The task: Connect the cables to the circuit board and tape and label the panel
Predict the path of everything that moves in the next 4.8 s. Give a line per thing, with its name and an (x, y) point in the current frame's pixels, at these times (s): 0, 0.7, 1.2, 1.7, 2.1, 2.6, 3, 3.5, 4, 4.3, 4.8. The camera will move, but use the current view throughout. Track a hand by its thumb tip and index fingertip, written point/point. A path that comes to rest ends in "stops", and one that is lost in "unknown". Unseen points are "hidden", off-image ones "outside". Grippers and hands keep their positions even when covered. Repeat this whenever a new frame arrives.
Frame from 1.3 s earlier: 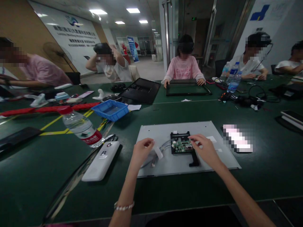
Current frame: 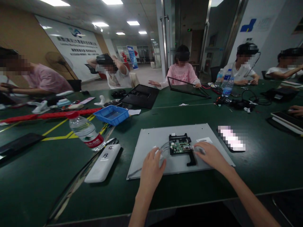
long white tape strip: (156, 149) (151, 143) stops
small white tape square: (173, 135) (173, 135) (174, 135) (184, 132) (192, 129) (192, 129) (192, 129) (192, 129) (192, 129) (191, 130) hidden
left hand: (163, 159)/(163, 151) (153, 150)/(155, 151) (154, 149)/(155, 149) (153, 148)/(155, 146) (162, 138)/(162, 132) (177, 150)/(174, 130) (177, 155)/(174, 131) stops
right hand: (197, 152)/(194, 147) (210, 148)/(203, 145) (176, 136)/(174, 134) (189, 130)/(188, 130) (197, 131)/(193, 129) (201, 133)/(198, 130) (205, 144)/(200, 142) (206, 144)/(202, 142) (206, 140)/(203, 139) (194, 134)/(193, 131) (196, 131)/(194, 131)

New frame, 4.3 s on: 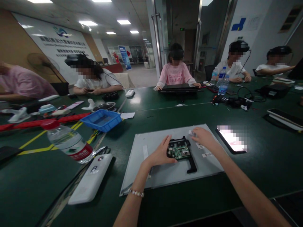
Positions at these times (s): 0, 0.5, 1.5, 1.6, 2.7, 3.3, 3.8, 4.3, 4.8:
small white tape square: (190, 132) hidden hidden (172, 137) hidden (172, 138) stops
short translucent tape piece: hidden hidden hidden hidden hidden hidden (200, 145) (193, 151) (191, 149)
left hand: (176, 162)/(172, 135) (176, 163)/(171, 136) (173, 163)/(170, 136) (174, 163)/(170, 136) (179, 161)/(176, 136) (188, 160)/(192, 151) (188, 160)/(192, 151) (188, 159)/(192, 149) (191, 162)/(193, 154)
right hand: (194, 136)/(192, 134) (196, 133)/(193, 134) (178, 137)/(176, 138) (176, 137)/(175, 139) (192, 138)/(188, 135) (205, 147)/(202, 143) (208, 149)/(203, 145) (196, 150)/(192, 150) (194, 151)/(191, 148)

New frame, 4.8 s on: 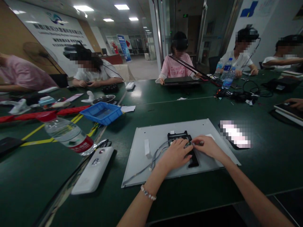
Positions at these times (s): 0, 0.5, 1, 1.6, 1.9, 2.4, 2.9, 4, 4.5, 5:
long white tape strip: (147, 148) (147, 148) (147, 148) (147, 148) (147, 148) (147, 148) (151, 148) (157, 156) (155, 152) (158, 154)
left hand: (191, 156)/(194, 148) (191, 156)/(194, 147) (189, 152)/(194, 141) (189, 153)/(194, 147) (187, 152)/(194, 140) (148, 142)/(148, 133) (146, 138)/(148, 138) (151, 148)/(151, 142) (158, 159)/(161, 154) (159, 157)/(157, 148)
right hand: (195, 145)/(192, 143) (195, 146)/(193, 144) (196, 144)/(195, 144) (194, 145)/(192, 143) (197, 141)/(194, 140) (198, 140)/(194, 140) (199, 137)/(196, 137) (165, 163)/(164, 164) (164, 169)/(162, 164) (167, 193)/(164, 169)

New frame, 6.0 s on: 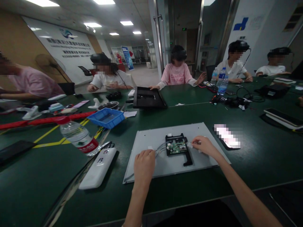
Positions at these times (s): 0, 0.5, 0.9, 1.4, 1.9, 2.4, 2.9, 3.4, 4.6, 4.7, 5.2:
small white tape square: (169, 135) (169, 135) (169, 135) (179, 128) (187, 132) (186, 132) (186, 132) (186, 132) (169, 135) stops
short translucent tape piece: (190, 145) (196, 142) hidden hidden hidden hidden hidden hidden hidden hidden hidden
left hand: (153, 155)/(156, 153) (151, 154)/(152, 154) (151, 154)/(153, 152) (150, 155)/(153, 152) (150, 154)/(152, 150) (156, 135)/(158, 136) (164, 139)/(166, 132) (169, 148)/(167, 133) (172, 157)/(169, 134) stops
right hand: (194, 144)/(192, 144) (197, 138)/(196, 135) (173, 137)/(171, 134) (180, 130)/(178, 130) (191, 134)/(188, 133) (192, 134)/(189, 133) (192, 133)/(189, 131) (192, 133)/(189, 130) (172, 137)/(169, 138) stops

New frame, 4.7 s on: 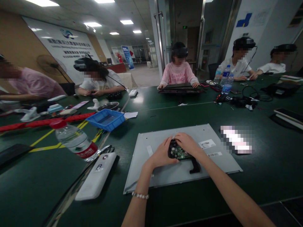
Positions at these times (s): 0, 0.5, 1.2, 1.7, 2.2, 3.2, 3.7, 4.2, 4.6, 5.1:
short translucent tape piece: hidden hidden hidden hidden hidden (204, 145) (203, 145) (196, 149) (195, 151) (198, 149)
left hand: (178, 162)/(174, 136) (177, 162)/(173, 136) (177, 162)/(173, 136) (177, 162)/(173, 136) (177, 163)/(173, 136) (179, 156)/(173, 135) (179, 154)/(173, 135) (183, 152)/(185, 139) (193, 160)/(198, 151) (193, 160)/(197, 154)
right hand: (177, 140)/(173, 140) (177, 141)/(173, 140) (177, 140)/(173, 139) (177, 140)/(173, 140) (177, 140)/(173, 139) (208, 146)/(205, 144) (208, 145)/(205, 143) (200, 149)/(197, 149) (198, 150)/(195, 150) (197, 151)/(194, 149)

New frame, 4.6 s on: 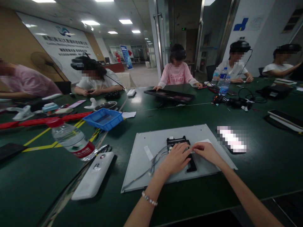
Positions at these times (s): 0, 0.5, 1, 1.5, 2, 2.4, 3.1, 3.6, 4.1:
small white tape square: (171, 138) (171, 138) (171, 138) (171, 138) (171, 138) (171, 138) (171, 138) (192, 134) (193, 137)
short translucent tape piece: (192, 151) (195, 148) (198, 146) (200, 144) (200, 144) (200, 143) hidden hidden hidden
left hand: (190, 160)/(194, 150) (190, 159)/(194, 153) (190, 158)/(195, 150) (175, 141)/(176, 136) (174, 136)/(174, 139) (193, 135)/(193, 136) (178, 153)/(173, 134) (177, 156)/(173, 136) (177, 156)/(173, 136)
right hand: (194, 150)/(192, 150) (194, 150)/(191, 148) (195, 151)/(191, 145) (203, 143)/(202, 142) (205, 142)/(202, 141) (204, 142)/(201, 140) (200, 141)/(197, 137) (195, 137)/(193, 137) (201, 140)/(194, 138)

